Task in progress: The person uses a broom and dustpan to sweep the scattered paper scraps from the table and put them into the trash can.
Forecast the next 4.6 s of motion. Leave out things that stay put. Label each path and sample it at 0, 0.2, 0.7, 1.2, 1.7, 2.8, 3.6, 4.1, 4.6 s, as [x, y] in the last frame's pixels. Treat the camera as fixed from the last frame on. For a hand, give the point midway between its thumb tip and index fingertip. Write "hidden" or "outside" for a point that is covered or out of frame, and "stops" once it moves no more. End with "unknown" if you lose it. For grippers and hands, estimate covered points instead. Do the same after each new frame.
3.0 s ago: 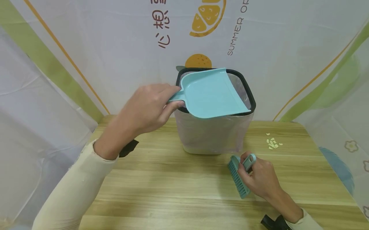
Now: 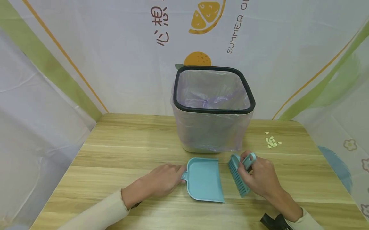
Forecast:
light blue hand brush: [240, 173] [240, 173] [261, 155] [283, 130] [276, 131] [258, 150] [247, 161] [257, 164] [242, 165]
bunch of yellow paper scraps: [272, 142] [272, 142] [272, 142] [272, 142] [271, 142] [257, 157] [242, 171] [241, 171] [237, 173]
right hand: [240, 163] [240, 163] [262, 145] [283, 128] [279, 131] [259, 149] [248, 160] [255, 156] [241, 161]

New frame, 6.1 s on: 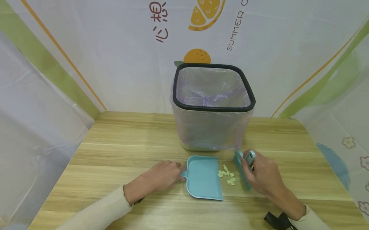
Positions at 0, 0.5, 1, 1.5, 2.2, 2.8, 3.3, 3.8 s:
light blue hand brush: [243, 168] [231, 170] [225, 167] [229, 174] [228, 172] [218, 172] [225, 170] [220, 171]
bunch of yellow paper scraps: [227, 175] [222, 176] [214, 176] [214, 177] [210, 175] [206, 177] stops
right hand: [242, 160] [229, 162] [224, 159] [226, 166] [228, 163] [217, 163] [228, 160] [220, 161]

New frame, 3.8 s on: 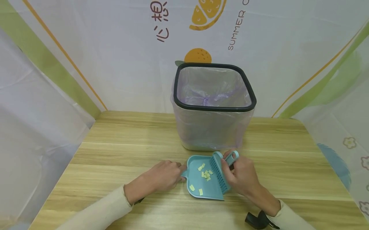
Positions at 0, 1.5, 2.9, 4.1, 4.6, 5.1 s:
light blue dustpan: [204, 177] [205, 177] [206, 185] [209, 183] [210, 181] [209, 178]
light blue hand brush: [221, 171] [237, 172] stops
bunch of yellow paper scraps: [205, 176] [203, 177] [205, 184] [208, 181] [209, 179] [208, 176]
right hand: [221, 161] [237, 162] stops

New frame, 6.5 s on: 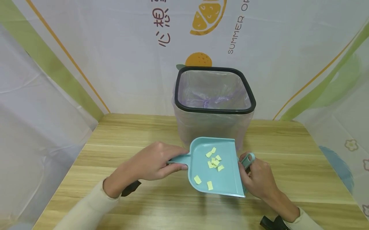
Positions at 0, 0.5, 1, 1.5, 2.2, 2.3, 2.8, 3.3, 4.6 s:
light blue dustpan: [214, 165] [216, 158] [218, 154] [219, 150] [219, 128] [218, 125] [216, 102] [209, 90] [207, 79]
light blue hand brush: [246, 165] [248, 161] [250, 160] [251, 160] [238, 174] stops
bunch of yellow paper scraps: [213, 165] [214, 157] [217, 153] [217, 149] [217, 127] [217, 124] [215, 102] [208, 88] [204, 102]
left hand: [186, 162] [186, 155] [187, 151] [187, 147] [183, 125] [183, 122] [181, 104] [178, 91] [181, 77]

